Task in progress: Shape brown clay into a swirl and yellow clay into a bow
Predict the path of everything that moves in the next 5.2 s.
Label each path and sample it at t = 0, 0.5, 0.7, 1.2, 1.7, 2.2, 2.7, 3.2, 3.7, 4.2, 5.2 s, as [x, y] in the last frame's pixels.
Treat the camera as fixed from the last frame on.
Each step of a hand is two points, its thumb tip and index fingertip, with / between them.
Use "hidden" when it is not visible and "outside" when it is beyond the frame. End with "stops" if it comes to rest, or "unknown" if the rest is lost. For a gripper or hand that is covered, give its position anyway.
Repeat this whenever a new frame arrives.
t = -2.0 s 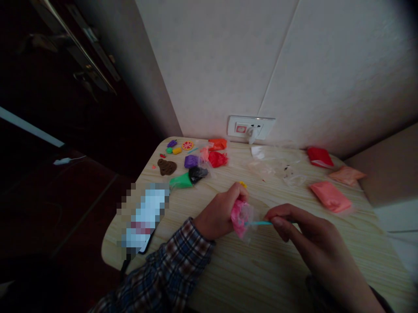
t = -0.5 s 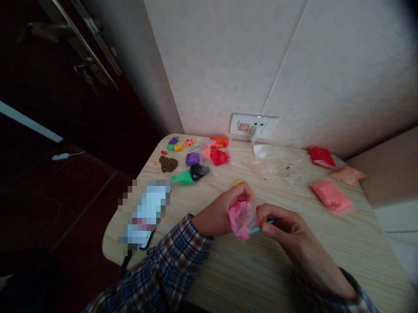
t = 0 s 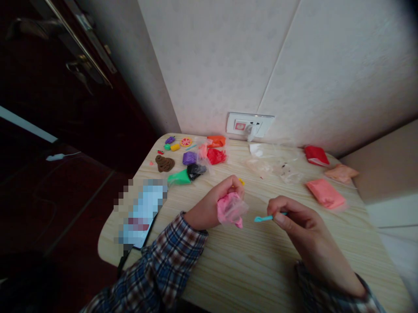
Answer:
plastic bag of bright pink clay: [231, 209] [230, 199] [233, 200] [231, 198] [228, 194] [227, 194] [227, 193] [226, 193] [227, 193] [228, 195] [230, 198]
thin teal sculpting tool with scoop tip: [271, 217] [263, 219] stops
small pink clay ball: [239, 223] [243, 210] [246, 210] [268, 205] [268, 209] [254, 210] [254, 214] [254, 212] [244, 212] [248, 211] [244, 213]
left hand: [253, 207]/[236, 200] [255, 207]/[234, 191] [254, 207]/[236, 192] [249, 201]/[236, 192] [247, 197]/[233, 189] [246, 196]/[232, 189] [242, 195]/[232, 188] [245, 197]/[231, 188] [245, 197]/[232, 189] [243, 198]/[233, 190] [246, 202]/[236, 190]
right hand: [269, 214]/[268, 220] [264, 213]/[261, 210] [250, 218]/[247, 209] [266, 204]/[260, 199] [262, 205]/[255, 209] [252, 209]/[248, 210] [249, 211]/[250, 213] [249, 209]/[250, 217] [246, 211]/[244, 216] [248, 210]/[244, 213] [267, 216]/[264, 217]

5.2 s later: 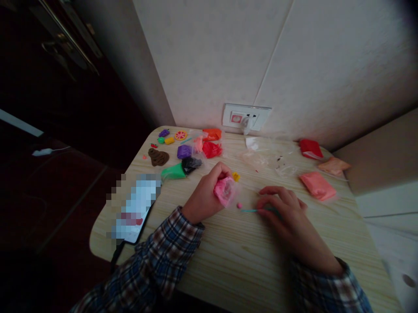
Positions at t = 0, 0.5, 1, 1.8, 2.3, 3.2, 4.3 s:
plastic bag of bright pink clay: [225, 191] [238, 205] [236, 198] [237, 201] [238, 202] [240, 215] [238, 224]
thin teal sculpting tool with scoop tip: [257, 210] [260, 192] [269, 189] [250, 202] [248, 200] [248, 215] [245, 225]
left hand: [241, 195]/[231, 183] [248, 207]/[240, 193] [234, 195]/[234, 188] [238, 200]/[235, 191] [236, 202]/[237, 192] [252, 214]/[242, 200] [258, 221]/[247, 208]
right hand: [262, 208]/[259, 210] [241, 200]/[243, 200] [257, 195]/[257, 205] [256, 204]/[252, 213] [255, 203]/[253, 211] [250, 213]/[260, 232] [247, 224]/[253, 243]

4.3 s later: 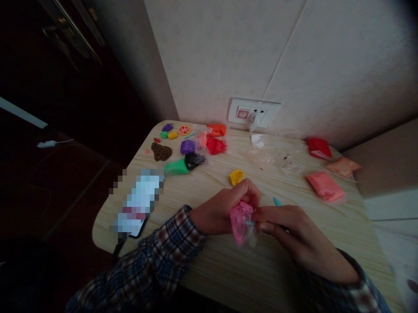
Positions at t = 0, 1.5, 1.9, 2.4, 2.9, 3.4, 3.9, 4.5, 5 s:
plastic bag of bright pink clay: [242, 223] [244, 228] [245, 223] [243, 229] [236, 226] [237, 230] [239, 236] [239, 225] [237, 228]
thin teal sculpting tool with scoop tip: [253, 224] [257, 233] [260, 220] [253, 231] [245, 242] [248, 245] [255, 251] [252, 227] [247, 246]
left hand: [263, 220]/[252, 206] [267, 234]/[256, 217] [259, 225]/[252, 212] [266, 232]/[254, 216] [265, 225]/[250, 214] [272, 241]/[253, 219] [272, 254]/[252, 222] [262, 223]/[249, 213] [263, 226]/[249, 214]
right hand: [253, 223]/[258, 242] [261, 233]/[266, 252] [267, 223]/[271, 242] [254, 232]/[262, 253] [245, 242]/[257, 264] [252, 242]/[255, 263] [259, 247]/[269, 269] [257, 230]/[265, 253] [251, 243]/[254, 267]

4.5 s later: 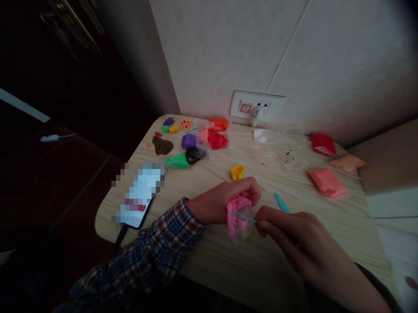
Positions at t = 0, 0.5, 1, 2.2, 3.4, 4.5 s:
plastic bag of bright pink clay: [239, 217] [237, 220] [235, 214] [237, 201] [228, 175] [244, 188]
thin teal sculpting tool with scoop tip: [252, 220] [245, 238] [247, 228] [242, 216] [279, 195] [288, 204]
left hand: [262, 215]/[249, 206] [263, 218]/[249, 207] [258, 208]/[247, 203] [248, 196]/[241, 196] [248, 210]/[236, 163] [251, 190]/[254, 199]
right hand: [257, 223]/[264, 245] [250, 235]/[253, 258] [254, 227]/[258, 249] [264, 222]/[259, 233] [255, 198]/[253, 200] [259, 200]/[249, 189]

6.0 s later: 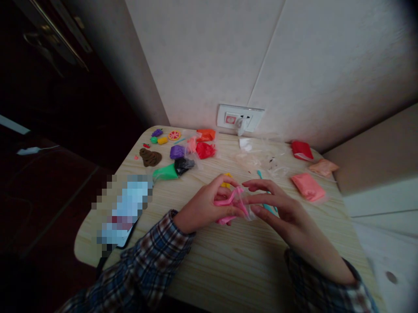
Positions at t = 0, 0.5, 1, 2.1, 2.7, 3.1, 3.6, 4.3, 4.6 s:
plastic bag of bright pink clay: [233, 206] [236, 204] [236, 205] [231, 198] [229, 198] [232, 204] [229, 199] stops
left hand: [251, 218]/[238, 191] [249, 219]/[239, 196] [253, 227]/[241, 190] [242, 203]/[243, 178] [246, 209]/[242, 176] [249, 217]/[245, 180] [246, 210]/[236, 178] [246, 208]/[238, 184] [243, 205]/[233, 182]
right hand: [249, 208]/[239, 204] [247, 212]/[247, 214] [249, 201]/[251, 207] [244, 195]/[245, 200] [249, 193]/[252, 191] [243, 195]/[245, 190] [246, 198]/[249, 198] [250, 200]/[241, 196] [249, 201]/[240, 198]

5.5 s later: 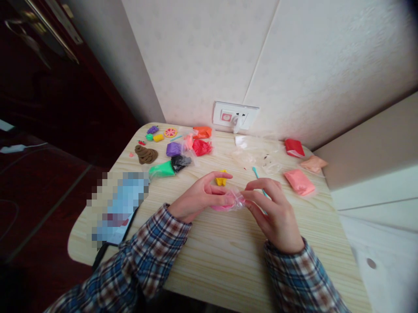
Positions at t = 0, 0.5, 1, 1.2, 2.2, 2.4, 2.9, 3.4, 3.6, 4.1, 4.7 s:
plastic bag of bright pink clay: [227, 201] [225, 195] [193, 184] [193, 185] [190, 190] stops
small pink clay ball: hidden hidden [228, 201] [228, 201] [230, 207] [232, 208] [234, 210] [234, 211] [236, 210] [243, 211] [239, 220]
small pink clay piece: hidden [298, 187] [240, 202] [238, 202] [246, 209] [246, 208] [241, 211] [241, 212] [244, 210] [247, 213] [242, 220]
left hand: [237, 201]/[233, 178] [233, 192]/[229, 174] [198, 187]/[203, 177] [201, 188]/[211, 175] [229, 207]/[236, 204] [231, 209]/[236, 206] [233, 210]/[237, 210] [234, 210]/[238, 210] [236, 210]/[239, 212] [249, 222]/[249, 207] [246, 219]/[249, 210]
right hand: [246, 198]/[236, 198] [284, 186]/[288, 185] [243, 201]/[235, 198] [240, 202]/[236, 206] [257, 228]/[247, 204] [255, 218]/[246, 202] [244, 214]/[239, 212] [247, 217]/[238, 213] [248, 214]/[243, 209] [248, 215]/[243, 208] [241, 219]/[235, 211]

